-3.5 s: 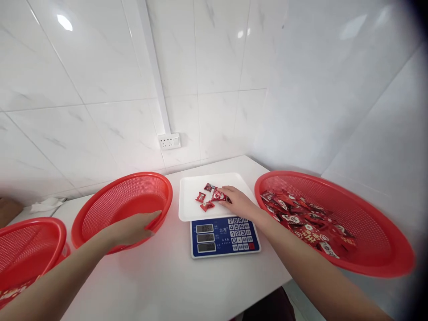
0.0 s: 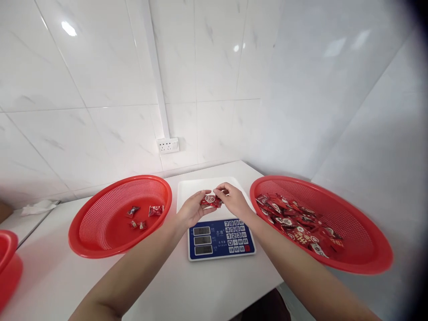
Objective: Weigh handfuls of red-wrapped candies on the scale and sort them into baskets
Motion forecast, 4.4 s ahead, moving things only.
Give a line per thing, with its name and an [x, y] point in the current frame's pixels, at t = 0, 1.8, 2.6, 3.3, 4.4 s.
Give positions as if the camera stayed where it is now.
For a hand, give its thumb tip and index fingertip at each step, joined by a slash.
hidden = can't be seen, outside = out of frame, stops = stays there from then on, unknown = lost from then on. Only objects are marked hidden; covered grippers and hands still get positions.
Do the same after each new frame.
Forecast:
red packet with gold emblem: hidden hidden [253, 183] [221, 194] [222, 197]
right hand: [214, 190]/[213, 192] [275, 201]/[275, 197] [254, 176]/[255, 177] [222, 182]/[227, 182] [232, 179]/[231, 175]

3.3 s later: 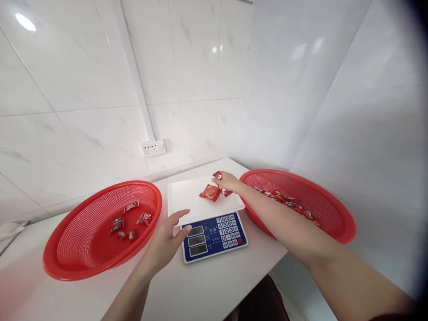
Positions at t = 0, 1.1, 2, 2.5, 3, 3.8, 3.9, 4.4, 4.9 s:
large plain red packet: hidden hidden hidden hidden [231, 188] [177, 192] stops
left hand: [189, 224]/[189, 210] [198, 210]/[197, 196] [193, 204]/[193, 196] [191, 204]/[192, 196] [191, 203]/[191, 193] [178, 194]/[174, 192] stops
right hand: [211, 181]/[215, 181] [220, 177]/[219, 172] [271, 198]/[270, 197] [274, 187]/[277, 191] [228, 185]/[228, 182] [260, 205]/[259, 188] [265, 212]/[264, 195] [270, 200]/[269, 197] [266, 205]/[262, 196]

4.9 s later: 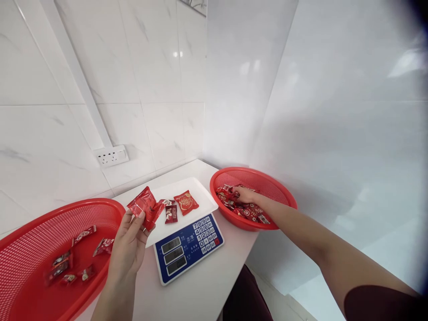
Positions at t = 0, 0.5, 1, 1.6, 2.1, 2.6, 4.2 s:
large plain red packet: [145, 208] [136, 206] [129, 208] [126, 209] [128, 208] [121, 209] [202, 251]
small orange-red candy packet: hidden [227, 177] [172, 215] [174, 223] stops
left hand: [146, 212]/[139, 208] [138, 211]/[130, 209] [128, 210]/[124, 205] [125, 211]/[122, 207] [126, 212]/[122, 210] [119, 213]/[118, 207] [210, 261]/[197, 215]
right hand: [235, 201]/[232, 194] [232, 180]/[230, 174] [182, 197]/[180, 189] [179, 191]/[178, 182] [180, 186]/[182, 179] [208, 193]/[212, 188] [206, 238]/[195, 235]

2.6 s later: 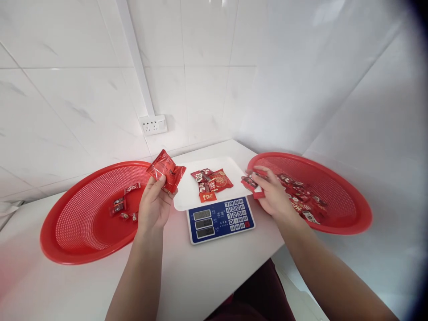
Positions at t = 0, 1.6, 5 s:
large plain red packet: [167, 171] [238, 229] [272, 208]
left hand: [165, 174]/[164, 170] [247, 240]/[236, 193] unknown
right hand: [252, 173]/[256, 169] [246, 218]/[230, 211] [288, 196]/[277, 186]

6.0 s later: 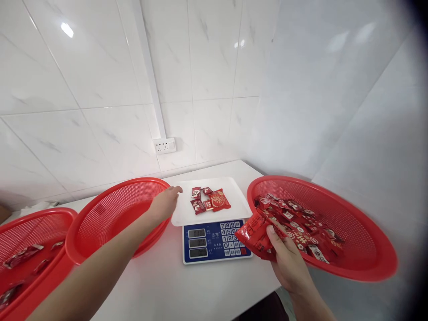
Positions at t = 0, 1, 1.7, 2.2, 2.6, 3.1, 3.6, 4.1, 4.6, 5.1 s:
red packet with gold emblem: [219, 200] [219, 200] [219, 200] [219, 200] [219, 200] [219, 200] [226, 197] [194, 183] [149, 203] [149, 203]
large plain red packet: [256, 235] [253, 232] [256, 235] [251, 233] [251, 234] [249, 234] [261, 242] [263, 239] [248, 236] [221, 220]
left hand: [175, 194]/[181, 193] [177, 197]/[175, 195] [202, 198]/[202, 194] [200, 200]/[204, 198] [184, 191]/[188, 191] [158, 195]/[156, 188] [230, 206]/[227, 189] [198, 187]/[196, 186] [166, 238]/[176, 221] [211, 221]/[210, 201]
right hand: [270, 224]/[264, 213] [266, 222]/[261, 211] [268, 228]/[263, 216] [262, 226]/[257, 215] [261, 227]/[255, 215] [260, 225]/[254, 216] [275, 235]/[269, 222] [272, 231]/[266, 220] [257, 228]/[251, 219] [226, 210]/[219, 206]

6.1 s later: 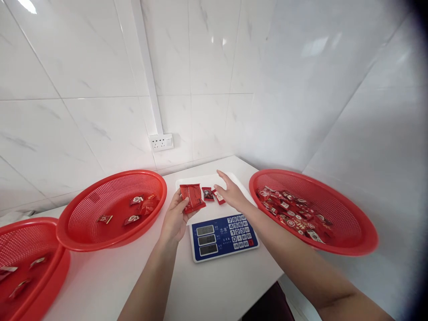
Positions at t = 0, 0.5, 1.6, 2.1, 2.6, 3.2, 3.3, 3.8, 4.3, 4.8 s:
large plain red packet: [192, 197] [206, 200] [203, 193] stops
bunch of red patterned candy packets: hidden hidden hidden hidden hidden [251, 198] [239, 200] [218, 208] [189, 193] [220, 225]
left hand: [189, 197]/[188, 186] [203, 207]/[204, 195] [208, 212]/[207, 206] [202, 204]/[200, 199] [201, 203]/[198, 197] [208, 209]/[207, 198] [210, 210]/[208, 197] [205, 205]/[208, 197] [186, 194]/[184, 186] [210, 221]/[213, 214]
right hand: [215, 186]/[215, 171] [218, 198]/[215, 189] [270, 194]/[263, 186] [296, 208]/[296, 194] [301, 192]/[297, 191] [243, 192]/[238, 187] [232, 196]/[227, 191] [211, 207]/[205, 196] [221, 187]/[218, 178] [267, 249]/[260, 238]

